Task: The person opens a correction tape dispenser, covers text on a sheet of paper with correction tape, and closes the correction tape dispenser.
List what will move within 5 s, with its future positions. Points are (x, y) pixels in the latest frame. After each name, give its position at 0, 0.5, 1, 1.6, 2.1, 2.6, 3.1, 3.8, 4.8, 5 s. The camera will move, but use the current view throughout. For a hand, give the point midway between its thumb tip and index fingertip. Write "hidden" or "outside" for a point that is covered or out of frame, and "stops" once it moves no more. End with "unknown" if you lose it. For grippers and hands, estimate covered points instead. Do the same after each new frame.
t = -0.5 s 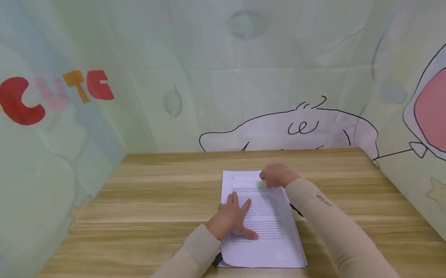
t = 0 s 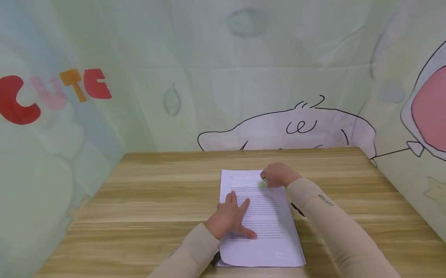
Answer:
green and clear correction tape dispenser: (264, 182) (264, 182) (266, 182) (268, 182) (269, 182) (269, 181) (271, 182) (273, 182) (277, 181) (278, 181)
right hand: (260, 181) (259, 182) (259, 181) (260, 181) (261, 181) (262, 181) (263, 181) (266, 181) (268, 181) (270, 181)

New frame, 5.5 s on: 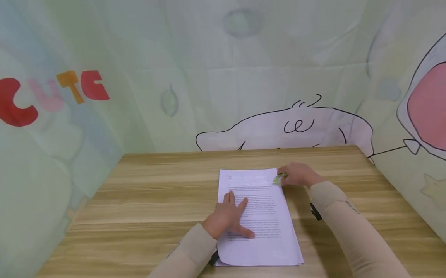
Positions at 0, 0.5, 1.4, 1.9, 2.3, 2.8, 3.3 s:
green and clear correction tape dispenser: (280, 178) (279, 180) (268, 185) (264, 192) (265, 194) (266, 203) (268, 206)
left hand: (241, 215) (240, 213) (244, 191) (246, 189) (243, 192) (242, 198) (243, 198)
right hand: (270, 178) (267, 181) (253, 186) (248, 188) (247, 190) (250, 200) (252, 199)

